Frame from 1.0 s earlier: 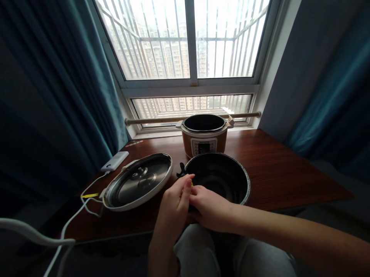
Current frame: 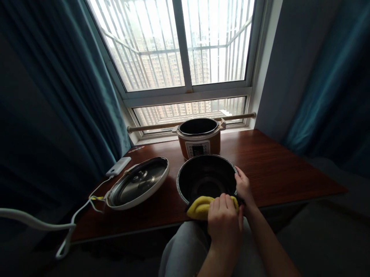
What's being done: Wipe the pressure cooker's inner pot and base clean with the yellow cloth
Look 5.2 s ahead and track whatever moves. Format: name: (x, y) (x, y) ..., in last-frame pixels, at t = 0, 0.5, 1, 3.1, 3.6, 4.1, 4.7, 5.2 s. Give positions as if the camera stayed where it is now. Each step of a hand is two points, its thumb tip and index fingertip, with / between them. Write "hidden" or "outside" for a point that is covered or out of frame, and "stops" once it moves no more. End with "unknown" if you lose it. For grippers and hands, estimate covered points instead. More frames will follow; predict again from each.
gold inner pot with dark interior: (208, 183) (208, 185) (209, 186) (207, 185) (195, 182) (209, 181) (214, 170) (215, 172)
yellow cloth with dark trim: (208, 206) (200, 206) (181, 193) hidden (240, 186) (243, 183) (242, 172) (238, 173)
left hand: (240, 206)/(232, 198) (222, 220)/(223, 205) (183, 197)/(188, 190) (239, 188)/(238, 190) (223, 179)/(222, 187) (204, 175)/(198, 190) (205, 178)/(201, 192) (205, 180)/(203, 194)

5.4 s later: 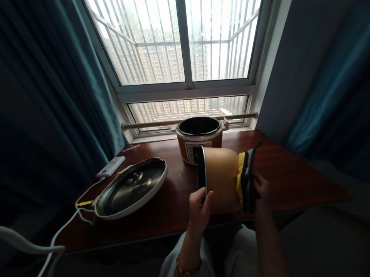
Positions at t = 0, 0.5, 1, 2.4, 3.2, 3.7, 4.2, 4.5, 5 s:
gold inner pot with dark interior: (221, 180) (215, 181) (212, 182) (219, 187) (218, 184) (218, 182) (218, 185) (218, 187) (214, 185)
yellow cloth with dark trim: (246, 180) (235, 178) (223, 169) (239, 176) (222, 172) (242, 187) (220, 177) (244, 191) (236, 177)
left hand: (212, 190)/(208, 204) (205, 193)/(206, 206) (206, 197)/(210, 208) (215, 221)/(220, 208) unknown
right hand: (246, 173)/(242, 168) (233, 175)/(232, 162) (218, 166)/(211, 159) (241, 169)/(234, 160) (220, 182)/(210, 169) (248, 175)/(244, 167) (217, 184)/(208, 172) (248, 175)/(243, 168) (230, 183)/(227, 171)

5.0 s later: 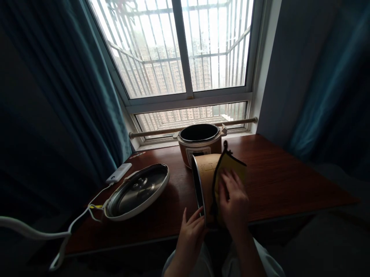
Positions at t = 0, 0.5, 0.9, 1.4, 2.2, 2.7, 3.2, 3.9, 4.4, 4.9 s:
gold inner pot with dark interior: (212, 189) (215, 188) (212, 189) (211, 191) (219, 189) (216, 194) (206, 193) (208, 192) (210, 199) (211, 196)
yellow cloth with dark trim: (229, 178) (233, 189) (230, 181) (230, 186) (219, 186) (245, 197) (238, 167) (214, 160) (204, 166) (205, 160)
left hand: (206, 227)/(212, 219) (204, 229)/(213, 219) (212, 226)/(220, 218) (213, 232)/(220, 228) (210, 233)/(217, 220) (236, 240)/(239, 231) (254, 215)/(260, 208) (243, 247)/(239, 238) (249, 232)/(251, 245) (252, 228)/(252, 241)
right hand: (223, 185)/(221, 173) (237, 180)/(235, 172) (228, 187)/(220, 175) (221, 184)/(219, 171) (211, 194)/(201, 181) (257, 181)/(254, 178) (222, 159)/(225, 166) (215, 149)/(217, 157) (205, 154)/(212, 166) (209, 138)/(209, 153)

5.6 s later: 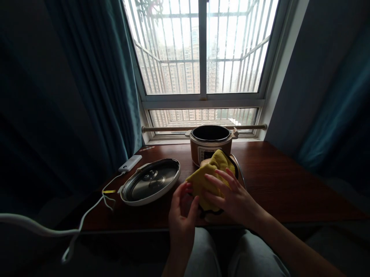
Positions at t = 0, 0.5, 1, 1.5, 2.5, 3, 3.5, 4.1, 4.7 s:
gold inner pot with dark interior: (223, 189) (223, 186) (225, 187) (227, 186) (223, 179) (221, 181) (225, 181) stops
yellow cloth with dark trim: (210, 178) (218, 189) (216, 184) (207, 183) (211, 184) (208, 185) (216, 184) (211, 188) (219, 184)
left hand: (195, 197)/(186, 184) (216, 183)/(219, 168) (241, 177)/(237, 161) (213, 159)/(211, 155) (211, 180)/(204, 167) (209, 181)/(203, 168) (225, 186)/(222, 171) (209, 181)/(203, 168) (229, 190)/(229, 174)
right hand: (214, 199)/(202, 194) (233, 201)/(219, 188) (245, 184)/(237, 176) (240, 178)/(233, 173) (234, 169)/(229, 167) (231, 174)/(225, 173) (235, 162)/(231, 166) (238, 173)/(232, 171) (238, 170)/(233, 171)

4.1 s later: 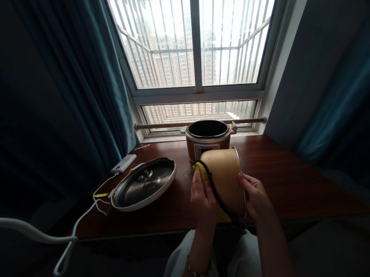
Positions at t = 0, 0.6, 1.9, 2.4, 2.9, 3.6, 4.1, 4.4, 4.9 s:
yellow cloth with dark trim: (208, 191) (217, 187) (204, 189) (209, 198) (219, 189) (210, 198) (215, 192) (218, 190) (205, 198)
left hand: (206, 183)/(199, 169) (229, 192)/(228, 175) (212, 190)/(203, 175) (203, 187)/(197, 177) (233, 201)/(235, 183) (203, 188)/(196, 179) (227, 201)/(222, 184) (232, 203)/(230, 184) (197, 188)/(193, 178)
right hand: (238, 175)/(231, 173) (238, 171)/(232, 172) (238, 167)/(232, 171) (241, 174)/(232, 177) unknown

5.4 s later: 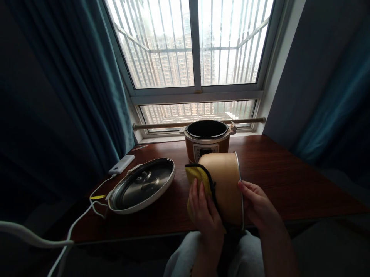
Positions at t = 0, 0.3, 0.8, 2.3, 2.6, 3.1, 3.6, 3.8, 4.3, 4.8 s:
yellow cloth with dark trim: (202, 192) (216, 194) (203, 193) (209, 202) (214, 195) (213, 194) (210, 202) (210, 203) (213, 194) (210, 202)
left hand: (207, 197)/(202, 182) (228, 210)/(228, 191) (204, 194)/(196, 180) (200, 197)/(195, 187) (224, 206)/(216, 190) (223, 201)/(212, 185) (200, 196)/(192, 188) (205, 198)/(193, 188) (224, 203)/(210, 187) (203, 197)/(195, 188)
right hand: (239, 183)/(229, 182) (241, 177)/(232, 180) (240, 180)/(234, 178) (238, 195)/(228, 186) (239, 185)/(232, 182) (240, 178)/(233, 180) (237, 186)/(230, 178) (239, 184)/(233, 177) (240, 179)/(235, 173) (240, 179)/(235, 175)

